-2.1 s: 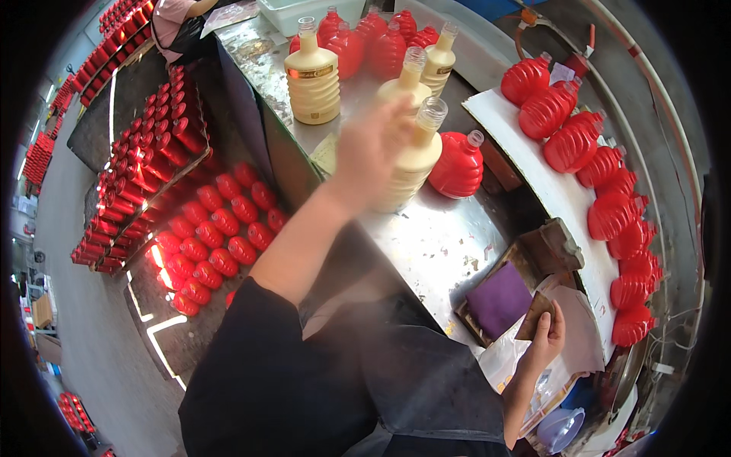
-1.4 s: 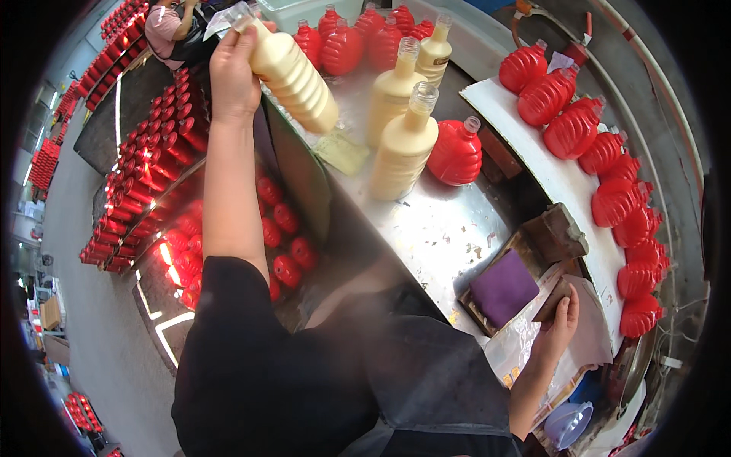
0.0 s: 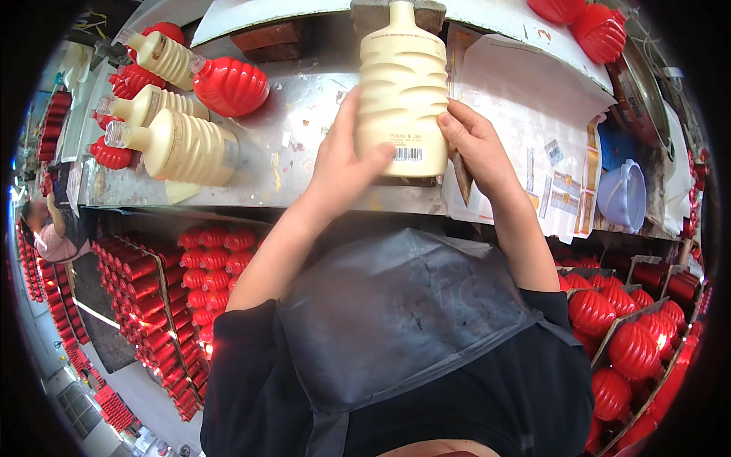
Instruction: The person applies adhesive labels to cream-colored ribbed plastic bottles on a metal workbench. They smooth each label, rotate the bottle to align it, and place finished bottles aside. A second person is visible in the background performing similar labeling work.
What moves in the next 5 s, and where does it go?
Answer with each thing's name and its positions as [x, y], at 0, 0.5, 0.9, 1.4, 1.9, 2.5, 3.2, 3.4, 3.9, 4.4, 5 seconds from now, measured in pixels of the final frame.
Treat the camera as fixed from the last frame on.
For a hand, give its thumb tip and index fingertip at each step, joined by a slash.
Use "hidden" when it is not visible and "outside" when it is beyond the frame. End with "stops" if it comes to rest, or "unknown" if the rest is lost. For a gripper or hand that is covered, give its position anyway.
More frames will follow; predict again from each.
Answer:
cream ribbed bottle: [402, 97] [404, 100] [404, 94] [404, 91] [402, 91] [404, 93] [403, 94] [404, 94] [398, 88] [411, 79] [406, 83]
flat brown scraper card: [461, 177] [465, 203] [469, 203] [466, 200] [454, 207] [458, 206] [463, 136] [473, 137] [466, 163] [468, 182] [464, 183]
left hand: [392, 144]/[354, 87] [402, 185]/[352, 92] [410, 179]/[350, 90] [413, 172]/[353, 89] [413, 174]/[368, 93] [410, 181]/[359, 98] [411, 179]/[358, 96] [412, 181]/[359, 97] [401, 160]/[361, 97] [414, 154]/[365, 82] [411, 153]/[364, 80]
right hand: [438, 113]/[424, 107] [428, 151]/[434, 96] [437, 139]/[439, 90] [435, 138]/[441, 95] [433, 153]/[444, 103] [437, 159]/[447, 107] [445, 88]/[416, 63] [462, 80]/[432, 54] [453, 99]/[442, 76] [441, 116]/[433, 93] [451, 117]/[442, 95]

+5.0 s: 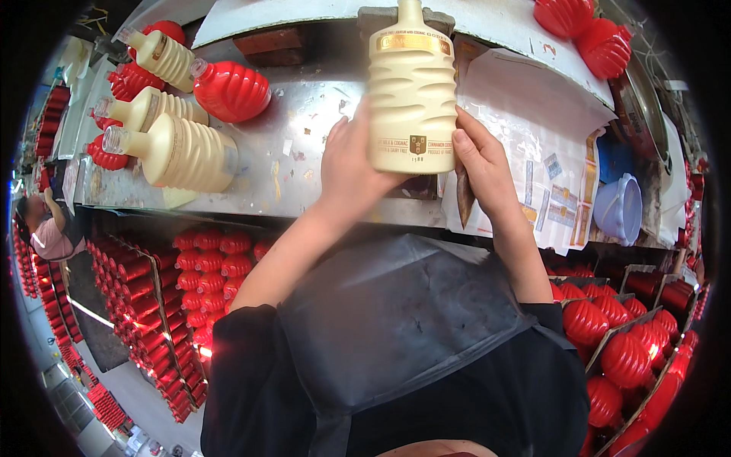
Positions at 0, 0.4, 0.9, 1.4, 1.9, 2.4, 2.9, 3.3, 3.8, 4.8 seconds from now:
flat brown scraper card: [464, 197] [465, 199] [466, 200] [466, 199] [456, 207] [451, 209] [457, 198] [458, 198] [460, 198] [468, 199]
left hand: [412, 166]/[368, 91] [413, 165]/[369, 91] [411, 165]/[367, 92] [413, 165]/[369, 89] [392, 140]/[374, 103] [375, 134]/[369, 103] [376, 133]/[375, 105] [373, 132]/[373, 101] [376, 141]/[365, 100] [369, 139]/[369, 109]
right hand: [454, 131]/[446, 108] [456, 132]/[451, 108] [456, 132]/[451, 108] [456, 132]/[451, 109] [438, 144]/[450, 105] [428, 143]/[448, 104] [450, 137]/[447, 110] [451, 137]/[448, 110] [457, 137]/[456, 111] [451, 142]/[436, 127]

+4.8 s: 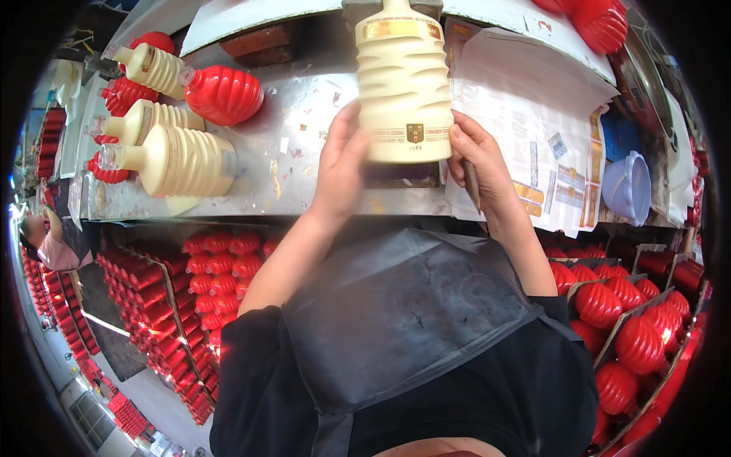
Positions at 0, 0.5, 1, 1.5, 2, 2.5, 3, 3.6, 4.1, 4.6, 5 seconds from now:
flat brown scraper card: [472, 185] [478, 185] [482, 174] [474, 167] [471, 175] [472, 185] [472, 184] [473, 175] [474, 177] [476, 180] [469, 188]
left hand: [365, 131]/[363, 99] [359, 131]/[365, 102] [351, 116]/[362, 92] [352, 101]/[353, 76] [385, 102]/[365, 65] [388, 115]/[362, 68] [389, 114]/[364, 66] [383, 96]/[369, 59] [375, 99]/[368, 64] [377, 102]/[368, 64] [366, 107]/[365, 68]
right hand: [449, 127]/[434, 113] [452, 126]/[439, 113] [462, 113]/[449, 102] [450, 106]/[449, 84] [448, 116]/[448, 79] [448, 127]/[453, 84] [449, 124]/[454, 85] [452, 112]/[451, 82] [455, 114]/[452, 87] [456, 119]/[451, 87] [450, 128]/[454, 89]

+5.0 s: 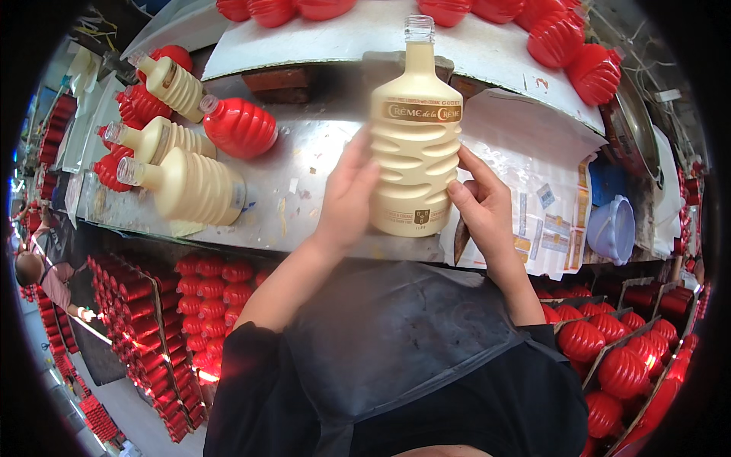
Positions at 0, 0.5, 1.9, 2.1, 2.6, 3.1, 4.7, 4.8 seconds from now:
cream ribbed bottle: [415, 146] [416, 146] [369, 161] [335, 167] [299, 173] [286, 167] stops
flat brown scraper card: [461, 238] [461, 238] [429, 257] [433, 253] [397, 179] [386, 189] stops
right hand: [448, 183]/[455, 146] [447, 185]/[456, 147] [412, 188]/[400, 150] [416, 179]/[400, 153] [410, 167]/[405, 143] [396, 194]/[381, 169] [353, 245]/[325, 208] [353, 245]/[325, 209]

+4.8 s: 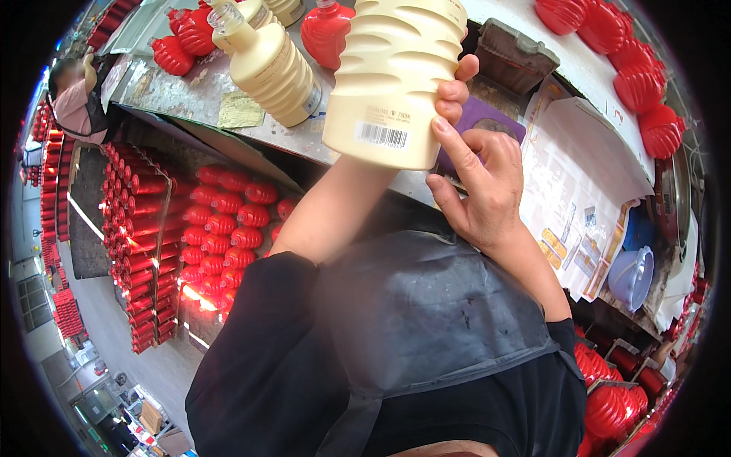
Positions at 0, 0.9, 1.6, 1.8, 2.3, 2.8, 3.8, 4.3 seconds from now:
cream ribbed bottle: [395, 78] [388, 85] [377, 86] [373, 85] [366, 92] [380, 94] [471, 120] [483, 118]
flat brown scraper card: [495, 129] [495, 129] [495, 129] [495, 129] [495, 129] [495, 129] [528, 138] [538, 141]
left hand: [389, 32]/[475, 36] [368, 47]/[447, 49] [350, 41]/[450, 42] [344, 41]/[451, 44] [332, 43]/[455, 50] [356, 46]/[467, 61] [460, 92]/[464, 91] [471, 90]/[479, 89]
right hand: [434, 176]/[434, 123] [448, 169]/[461, 166] [456, 189]/[452, 156] [457, 182]/[451, 153] [455, 178]/[449, 152] [481, 137]/[476, 98] [500, 138]/[505, 112] [543, 143]/[544, 122]

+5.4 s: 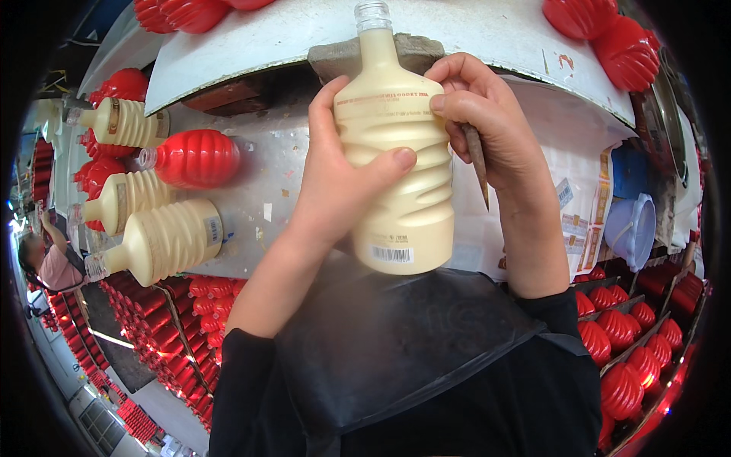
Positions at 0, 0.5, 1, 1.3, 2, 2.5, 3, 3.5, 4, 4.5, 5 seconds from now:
flat brown scraper card: [476, 160] [476, 162] [470, 169] [477, 172] [546, 272] hidden hidden hidden hidden hidden hidden
left hand: [412, 149]/[345, 83] [410, 153]/[345, 83] [411, 153]/[347, 84] [409, 152]/[347, 83] [402, 124]/[333, 69] [457, 206]/[427, 127] [485, 287]/[504, 277] [483, 292]/[492, 281] [470, 294]/[486, 284] [480, 295]/[499, 284] [482, 292]/[500, 280]
right hand: [431, 92]/[427, 83] [429, 92]/[427, 83] [425, 87]/[422, 86] [448, 83]/[427, 79] [562, 229]/[560, 227] [528, 271]/[531, 264] [525, 265]/[526, 255] [524, 263]/[525, 253] [517, 274]/[520, 265] [537, 277]/[544, 262] [537, 275]/[544, 258]

